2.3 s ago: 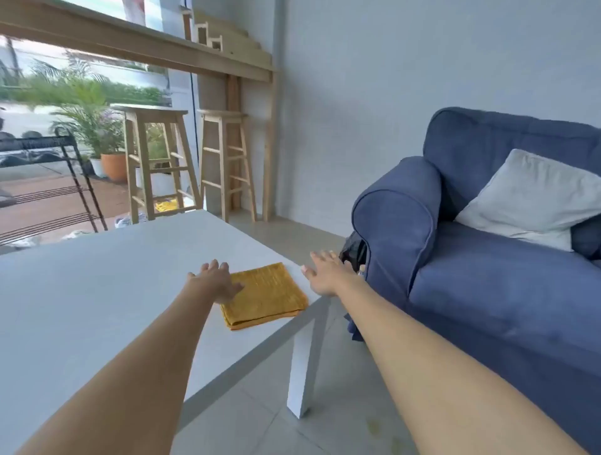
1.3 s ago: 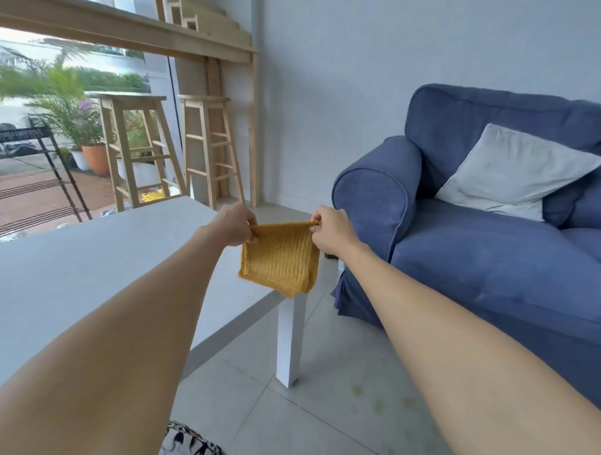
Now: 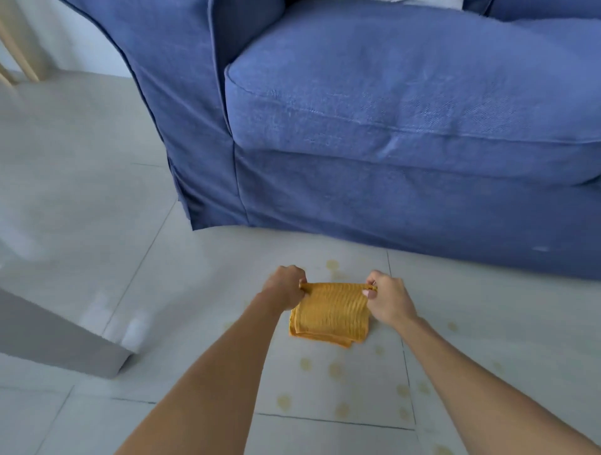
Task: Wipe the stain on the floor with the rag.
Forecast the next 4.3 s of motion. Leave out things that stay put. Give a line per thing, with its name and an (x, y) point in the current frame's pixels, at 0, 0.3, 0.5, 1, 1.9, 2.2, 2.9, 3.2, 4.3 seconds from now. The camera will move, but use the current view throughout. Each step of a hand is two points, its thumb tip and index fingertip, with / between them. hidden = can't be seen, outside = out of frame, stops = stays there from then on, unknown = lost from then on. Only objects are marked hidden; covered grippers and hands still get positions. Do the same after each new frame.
folded yellow rag: (332, 312) (328, 285) (327, 285) (327, 284) (268, 262) (255, 289) (292, 293) (235, 320) (247, 383)
left hand: (306, 291)/(303, 283) (305, 261)/(304, 252) (296, 268)/(300, 256) (252, 266)/(255, 250) (203, 278)/(201, 257) (202, 278)/(201, 258) (181, 314)/(181, 290) (180, 314)/(181, 290) (188, 363)/(182, 333)
right hand: (367, 289)/(366, 288) (359, 259)/(358, 259) (352, 263)/(352, 257) (308, 282)/(310, 258) (249, 257)/(262, 237) (233, 290)/(239, 263) (265, 282)/(285, 264) (205, 326)/(217, 296) (216, 393)/(227, 354)

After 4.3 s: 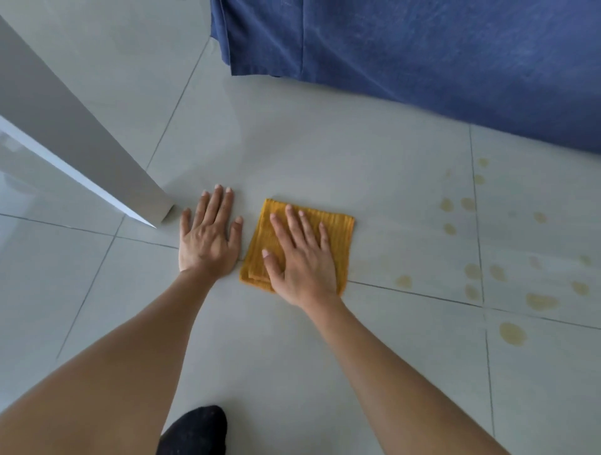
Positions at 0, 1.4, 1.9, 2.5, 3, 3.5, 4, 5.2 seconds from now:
folded yellow rag: (299, 249) (520, 335) (533, 275) outside (484, 235) (532, 214) (538, 242) (363, 120)
left hand: (236, 219)/(227, 190) (359, 240)/(349, 210) (361, 242)/(350, 211) (363, 242)/(349, 211) (363, 242)/(350, 211) (364, 241)/(350, 210) (350, 226)/(339, 199) (267, 189)/(252, 159)
right hand: (268, 251)/(277, 216) (488, 326)/(496, 293) (506, 256)/(526, 235) outside (457, 227)/(468, 200) (508, 195)/(528, 182) (513, 228)/(525, 205) (337, 110)/(351, 90)

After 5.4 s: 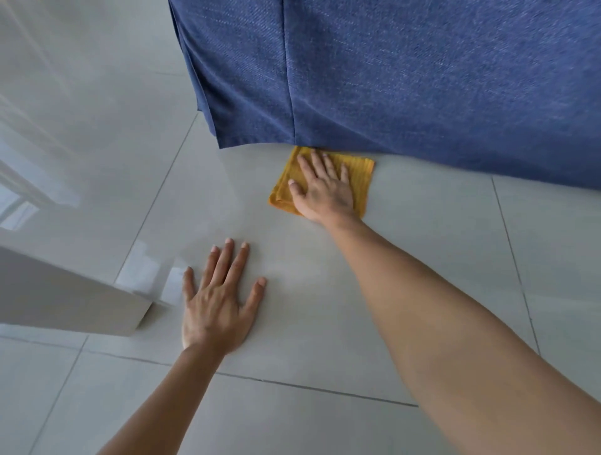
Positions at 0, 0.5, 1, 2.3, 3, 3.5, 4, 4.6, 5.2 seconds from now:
folded yellow rag: (323, 184) (324, 223) (451, 239) outside (487, 268) (306, 226) (344, 279) (566, 305) outside
left hand: (259, 279)/(243, 241) (261, 281)/(243, 246) (413, 314)/(386, 269) (426, 352)/(399, 297) (287, 395)/(270, 339) (285, 389)/(267, 336) (303, 390)/(286, 335) (486, 427)/(459, 363) (489, 431)/(462, 364)
right hand: (292, 180)/(303, 153) (294, 224)/(294, 192) (422, 237)/(422, 204) outside (449, 255)/(465, 226) (272, 228)/(279, 196) (309, 287)/(307, 247) (526, 298)/(527, 259) outside

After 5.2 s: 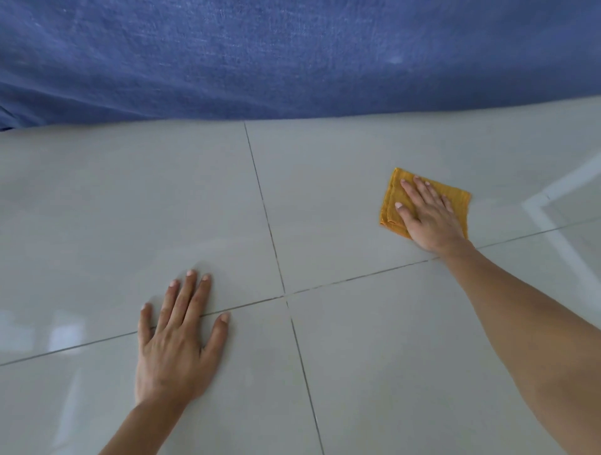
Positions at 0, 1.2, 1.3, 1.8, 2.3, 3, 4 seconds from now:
folded yellow rag: (425, 208) (257, 234) (221, 231) (54, 247) (90, 296) (341, 254) (422, 295)
left hand: (221, 316)/(205, 275) outside outside outside (1, 441)/outside (145, 394)/(124, 345) (160, 403)/(145, 345)
right hand: (399, 205)/(405, 181) (221, 231)/(236, 200) (185, 230)/(199, 198) outside/(11, 222) (41, 320)/(35, 276) (311, 260)/(311, 225) (387, 282)/(403, 255)

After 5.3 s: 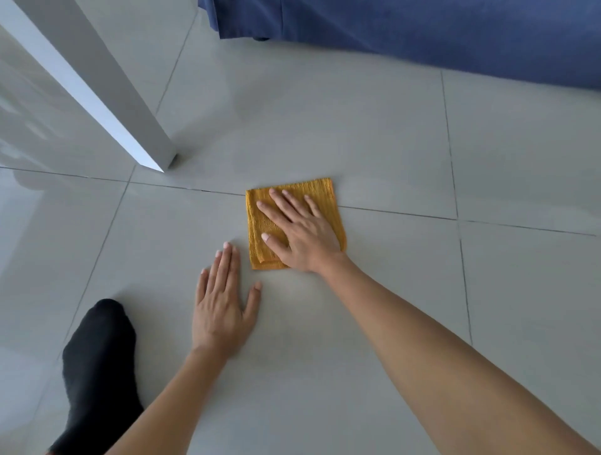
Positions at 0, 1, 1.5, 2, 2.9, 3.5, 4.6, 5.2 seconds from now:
folded yellow rag: (295, 224) (599, 295) (468, 287) (324, 241) (398, 286) (534, 341) (279, 260) (360, 352)
left hand: (256, 283)/(232, 248) (388, 303)/(370, 261) (304, 326)/(291, 280) (245, 329)/(224, 291) (244, 328)/(223, 291) (245, 329)/(223, 292) (179, 358)/(163, 321) (177, 357)/(164, 322)
right hand: (267, 235)/(262, 203) (567, 278)/(583, 255) (436, 273)/(453, 246) (293, 240)/(306, 209) (366, 288)/(369, 253) (498, 326)/(516, 296) (244, 259)/(260, 227) (330, 354)/(334, 314)

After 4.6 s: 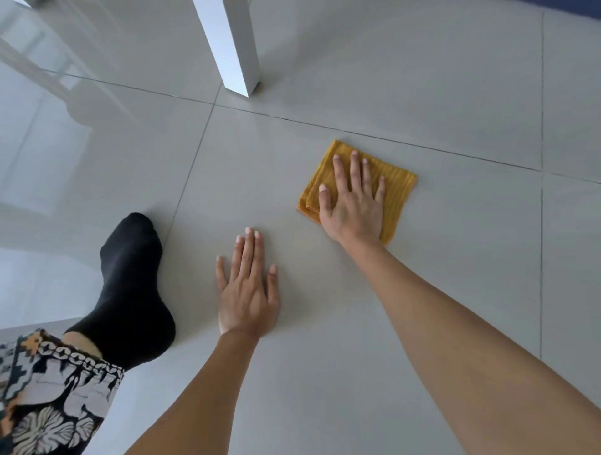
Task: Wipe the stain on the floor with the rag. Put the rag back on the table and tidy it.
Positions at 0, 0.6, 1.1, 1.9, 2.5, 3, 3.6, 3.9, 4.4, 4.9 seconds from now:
folded yellow rag: (358, 192) (431, 282) (577, 354) (328, 310) (436, 406) (325, 334) (318, 323) (317, 330) (317, 343) hidden
left hand: (268, 266)/(253, 233) (265, 266)/(252, 235) (274, 332)/(252, 290) (255, 324)/(248, 288) (256, 325)/(249, 288) (255, 324)/(249, 288) (292, 282)/(277, 267) (278, 300)/(279, 280) (261, 338)/(265, 336) unknown
right hand: (326, 187)/(341, 159) (402, 280)/(407, 248) (542, 335)/(559, 308) (294, 313)/(302, 276) (396, 396)/(410, 356) (289, 341)/(298, 299) (340, 286)/(344, 262) (343, 304)/(345, 287) (372, 325)/(366, 315) unknown

